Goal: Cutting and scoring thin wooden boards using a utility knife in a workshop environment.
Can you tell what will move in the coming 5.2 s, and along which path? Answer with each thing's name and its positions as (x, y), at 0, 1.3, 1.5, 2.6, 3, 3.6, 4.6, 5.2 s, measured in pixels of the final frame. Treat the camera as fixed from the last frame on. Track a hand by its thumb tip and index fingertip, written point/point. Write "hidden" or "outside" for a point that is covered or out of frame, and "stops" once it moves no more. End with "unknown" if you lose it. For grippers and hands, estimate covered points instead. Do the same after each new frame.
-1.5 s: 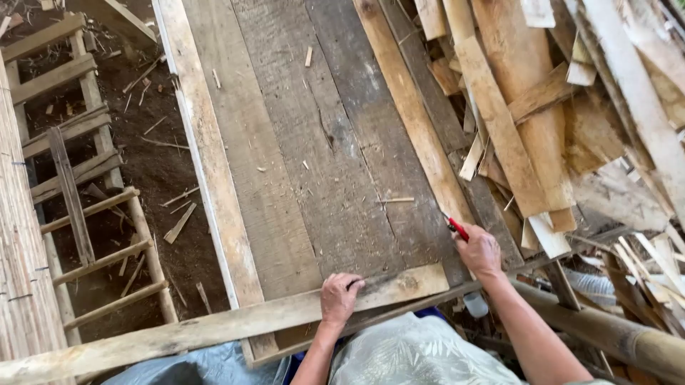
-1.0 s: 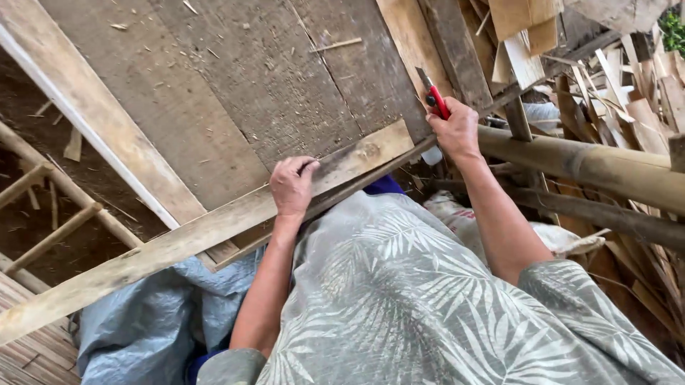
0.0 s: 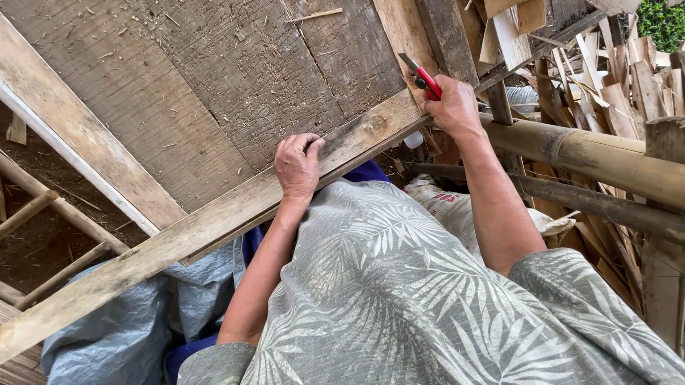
red utility knife: (426, 81) (434, 72) (436, 67) (430, 70) (358, 129) (218, 244) (203, 242) (200, 244)
long thin wooden board: (203, 226) (173, 251) (163, 256) (175, 248) (183, 238) (176, 250) stops
left hand: (323, 140)/(320, 142) (253, 194)/(231, 173) (200, 241)/(154, 213) (195, 238)/(170, 200) (190, 241)/(167, 198) (204, 231)/(155, 181) stops
right hand: (421, 103)/(428, 97) (417, 105)/(441, 93) (419, 104)/(434, 87) (422, 90)/(434, 93) (426, 92)/(429, 100) (224, 263)/(220, 230) (215, 263)/(205, 233) (215, 266)/(200, 233)

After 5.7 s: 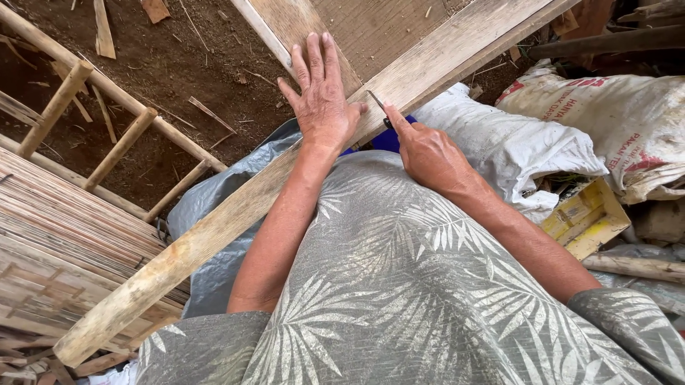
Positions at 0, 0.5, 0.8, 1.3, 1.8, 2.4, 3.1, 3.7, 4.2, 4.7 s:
red utility knife: (387, 118) (390, 121) (392, 123) (398, 129) (402, 136) (430, 130) (478, 94) (510, 37) outside outside
long thin wooden board: (340, 134) (342, 133) (342, 132) (343, 130) (343, 131) (339, 124) (340, 114) outside outside outside
left hand: (371, 108)/(324, 35) (371, 108)/(325, 37) (370, 108)/(324, 36) (370, 108)/(324, 36) (372, 108)/(324, 36) (367, 106)/(346, 105) (349, 108)/(342, 94) outside outside outside
right hand: (406, 141)/(388, 106) (411, 146)/(391, 111) (412, 147)/(392, 113) (419, 154)/(398, 117) (426, 156)/(400, 121) (431, 153)/(436, 150) (460, 113)/(464, 108) (494, 49)/(498, 48) outside outside

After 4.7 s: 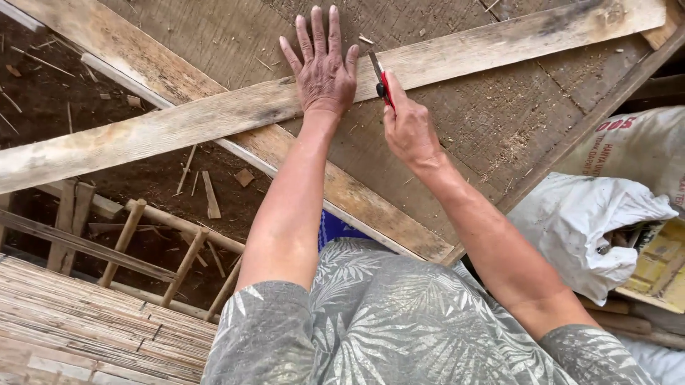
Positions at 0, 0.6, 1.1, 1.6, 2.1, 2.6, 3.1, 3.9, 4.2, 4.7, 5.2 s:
red utility knife: (383, 88) (378, 82) (380, 97) (387, 128) (383, 82) (379, 81) (382, 110) (474, 115) (564, 135) (536, 176) (532, 188)
long thin wooden board: (321, 90) (324, 86) (325, 87) (326, 84) (325, 88) (327, 87) (328, 84) (329, 80) (212, 213) (303, 289) (286, 249)
short pale wooden strip with a knot: hidden hidden hidden hidden hidden hidden hidden hidden (521, 116) (491, 174) (521, 165)
right hand: (389, 108)/(392, 70) (387, 106)/(387, 68) (391, 119)/(392, 87) (394, 150)/(397, 117) (391, 103)/(389, 67) (389, 102)/(386, 66) (394, 132)/(394, 100) (448, 125)/(459, 119) (542, 125)/(543, 121) (501, 174)/(516, 169) (503, 192)/(515, 187)

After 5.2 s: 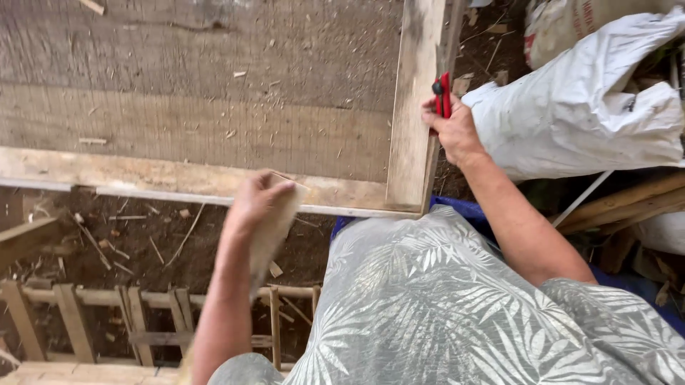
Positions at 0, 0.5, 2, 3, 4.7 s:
red utility knife: (442, 92) (445, 82) (439, 94) outside hidden
long thin wooden board: (262, 251) (134, 166) (159, 97) stops
short pale wooden strip with a knot: (417, 80) (427, 57) (422, 99) (429, 46) (421, 97)
left hand: (306, 195)/(298, 192) (301, 39)/(297, 20) (405, 149)/(394, 148) (400, 135)/(399, 157) (406, 156)/(394, 148)
right hand: (421, 112)/(428, 101) (427, 105)/(430, 98) (438, 114)/(443, 112) outside unknown

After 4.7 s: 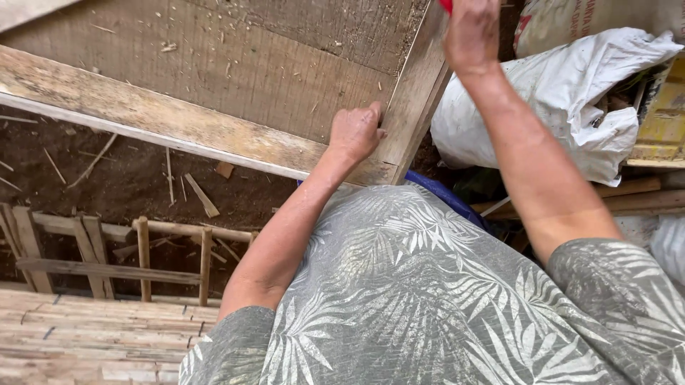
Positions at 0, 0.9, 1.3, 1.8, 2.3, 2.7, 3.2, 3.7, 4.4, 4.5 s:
red utility knife: hidden (386, 80) (399, 80) (367, 127) (288, 106) (111, 5) (170, 46) (59, 59) outside outside
long thin wooden board: (27, 9) (27, 9) (27, 9) outside outside outside outside outside outside outside
short pale wooden strip with a knot: (420, 75) (437, 10) (437, 10) (437, 10) (437, 10) (437, 10) (437, 10) (437, 10) hidden hidden
left hand: (386, 136)/(375, 124) (360, 158)/(363, 147) (223, 163)/(197, 139) (29, 41)/outside outside outside outside outside outside outside

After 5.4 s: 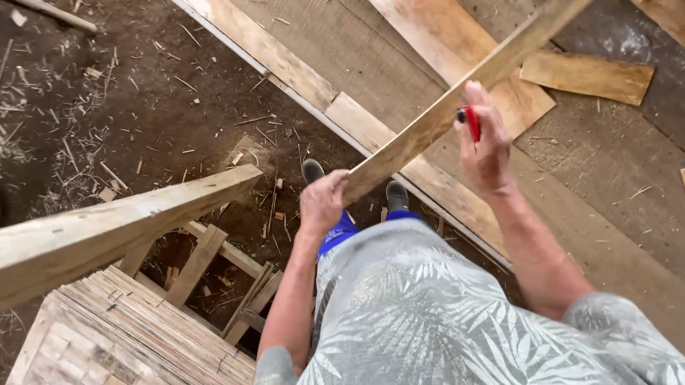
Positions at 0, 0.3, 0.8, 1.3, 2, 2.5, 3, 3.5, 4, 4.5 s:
red utility knife: (470, 121) (381, 101) (341, 32) outside outside outside outside outside outside outside
long thin wooden board: (455, 105) (410, 103) (331, 49) outside outside outside outside outside outside outside
left hand: (346, 184)/(353, 180) (271, 132)/(265, 131) (188, 60)/(180, 51) outside outside outside outside outside outside outside
right hand: (452, 120)/(459, 116) (395, 106)/(384, 96) (329, 40)/(337, 31) outside outside outside outside outside outside outside

